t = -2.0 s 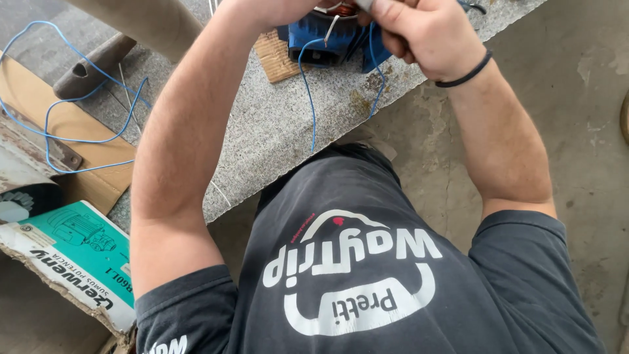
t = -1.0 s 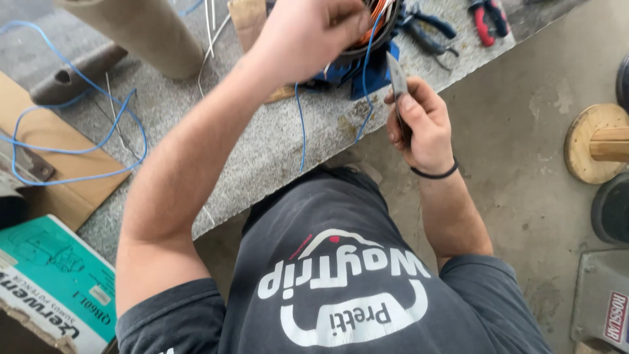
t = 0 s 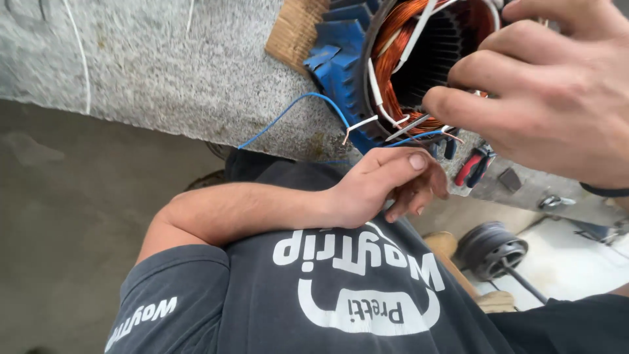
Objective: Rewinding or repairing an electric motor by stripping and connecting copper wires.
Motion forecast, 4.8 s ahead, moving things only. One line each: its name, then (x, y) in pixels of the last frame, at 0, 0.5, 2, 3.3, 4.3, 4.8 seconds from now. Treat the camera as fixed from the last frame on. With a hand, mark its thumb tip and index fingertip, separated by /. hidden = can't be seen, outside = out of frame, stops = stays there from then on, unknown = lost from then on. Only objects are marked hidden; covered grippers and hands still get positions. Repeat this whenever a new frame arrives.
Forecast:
metal knife blade: (413, 125) (425, 114) (433, 120) (435, 145) (536, 111) (553, 94)
twisted copper lead with white sleeving: (395, 124) (425, 139) (417, 132) (437, 122) (433, 130) hidden
left hand: (417, 153)/(438, 191) (466, 158)/(479, 197) (446, 154)/(466, 176) (464, 158)/(481, 188) (414, 187)/(430, 175) (492, 8)/(458, 3)
right hand: (476, 103)/(441, 96) (486, 91)/(445, 87) (468, 100)/(455, 89) (480, 129)/(480, 108) (576, 99)/(566, 82) (590, 84)/(591, 65)

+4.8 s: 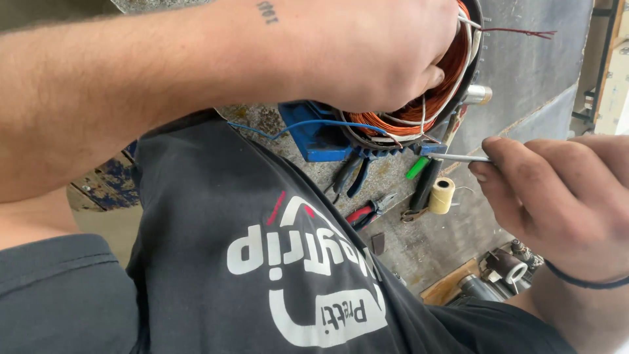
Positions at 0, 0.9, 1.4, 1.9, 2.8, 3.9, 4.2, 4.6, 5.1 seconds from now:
metal knife blade: (467, 157) (431, 87) (489, 125) (513, 131) (559, 87) (385, 80) (362, 117) (411, 172) (397, 144)
twisted copper lead with white sleeving: hidden hidden hidden (376, 113) (355, 141) (358, 135) (352, 133) (361, 143) (342, 91)
left hand: (445, 72)/(421, 59) (448, 56)/(421, 48) (408, 90)/(387, 80) (363, 133)/(364, 128) (351, 161)/(350, 164) (349, 155)/(354, 171) (341, 150)/(345, 167) (309, 174)/(312, 185) (335, 116)/(330, 137)
right hand: (491, 158)/(496, 142) (446, 104)/(450, 92) (467, 150)/(481, 136) (424, 201)/(434, 179) (455, 190)/(449, 158) (433, 206)/(396, 179) (425, 213)/(392, 190) (420, 235)/(404, 212) (348, 170)/(355, 172)

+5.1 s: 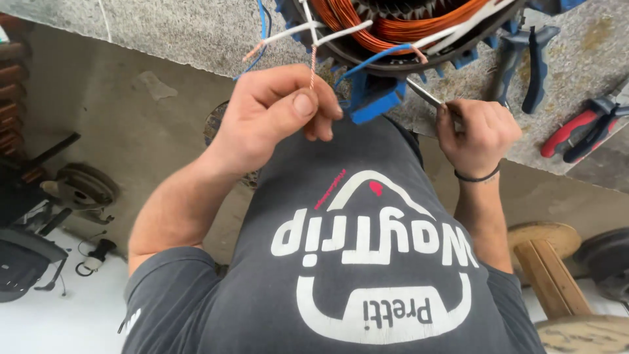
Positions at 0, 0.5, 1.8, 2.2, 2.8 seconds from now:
metal knife blade: (428, 96) (423, 134) stops
blue-gray handled diagonal cutters: (523, 64) (515, 55) (317, 90) (324, 93) (324, 94)
twisted copper lead with white sleeving: (313, 67) (258, 54) (310, 70) (315, 80) (313, 84)
left hand: (305, 97)/(326, 110) (234, 75)/(238, 71) (285, 96)/(283, 91) (289, 102)/(290, 99) (287, 105)/(288, 103)
right hand: (447, 109)/(454, 112) (487, 98)/(550, 54) (316, 127)/(294, 67) (316, 126)/(296, 80) (314, 125)/(297, 73)

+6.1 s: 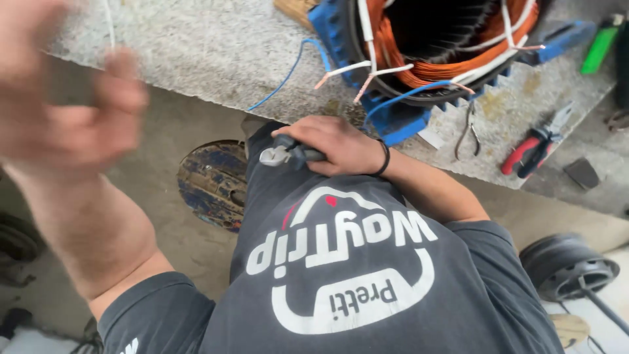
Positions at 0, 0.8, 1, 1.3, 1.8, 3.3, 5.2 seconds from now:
blue-gray handled diagonal cutters: (292, 154) (428, 169) (462, 178) (451, 187) (347, 118) (336, 98) (282, 117)
twisted copper lead with white sleeving: (365, 88) (347, 89) (369, 73) (374, 58) (367, 44) (354, 54) (425, 56)
left hand: (173, 68)/(175, 27) (334, 58)/(359, 59) (355, 74)/(369, 62) (366, 59)/(365, 47) (340, 63)/(364, 60) (344, 69)/(349, 41) outside
right hand: (313, 163)/(278, 132) (435, 175)/(432, 146) (439, 179)/(446, 155) (425, 197)/(421, 173) (332, 151)/(318, 104) (318, 122)/(308, 101) (304, 130)/(285, 95)

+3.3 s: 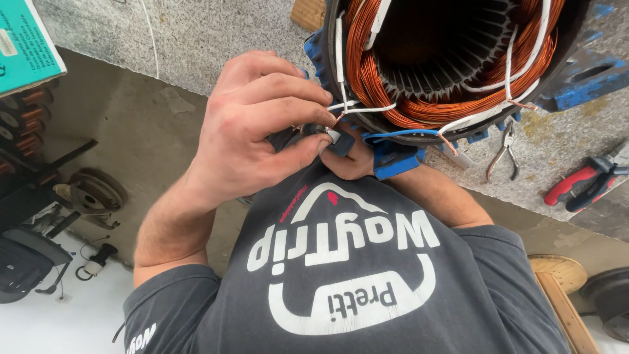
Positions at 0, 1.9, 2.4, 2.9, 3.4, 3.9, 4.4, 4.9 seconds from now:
blue-gray handled diagonal cutters: (334, 140) (299, 150) (387, 187) (513, 152) (480, 193) stops
twisted copper lead with white sleeving: (339, 118) (425, 121) (348, 106) (341, 74) (342, 35) (361, 43) (370, 18) outside
left hand: (321, 139)/(323, 118) (53, 31)/(19, 33) (280, 140)/(309, 142) (304, 113)/(307, 110) (298, 67)/(293, 53) (290, 45)/(288, 31) outside/(336, 8) outside
right hand: (324, 148)/(315, 127) (302, 162)/(285, 128) (380, 209)/(393, 169) (495, 166)/(540, 142) (345, 184)/(376, 150) (359, 138)/(368, 137) (361, 104)/(375, 88) (353, 70)/(360, 56)

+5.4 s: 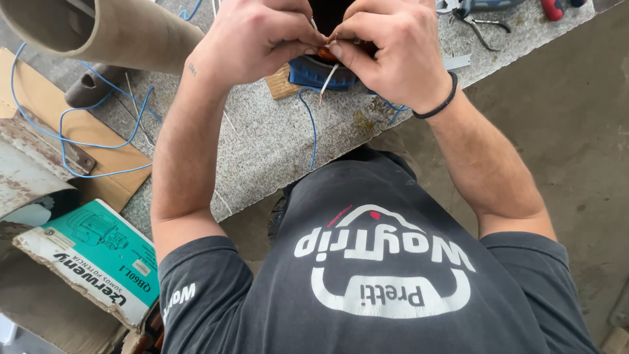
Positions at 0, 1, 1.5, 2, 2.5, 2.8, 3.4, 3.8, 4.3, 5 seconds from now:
blue motor stator with copper windings: (329, 49) (329, 49) (329, 49) (329, 49) (329, 49) (329, 49) (329, 49) (329, 49) (329, 49) (340, 5)
twisted copper lead with white sleeving: (328, 43) (334, 35) (320, 24) (320, 24) (323, 48) (321, 49) (319, 46) (316, 45) (314, 45) (328, 44)
left hand: (307, 49)/(311, 42) (309, 31)/(314, 23) (236, 56)/(232, 47) (271, 30)/(269, 22) (310, 58)/(305, 42) (310, 49)/(301, 38) (291, 45)/(282, 26) (299, 35)/(284, 28) (294, 42)/(288, 29) outside
right hand: (342, 49)/(343, 42) (357, 41)/(359, 33) (356, 89)/(389, 24) (364, 91)/(384, 53) (338, 54)/(331, 49) (337, 58)/(332, 54) (338, 54)/(338, 45) (332, 56)/(333, 48) (334, 56)/(337, 46) (365, 94)/(418, 36)

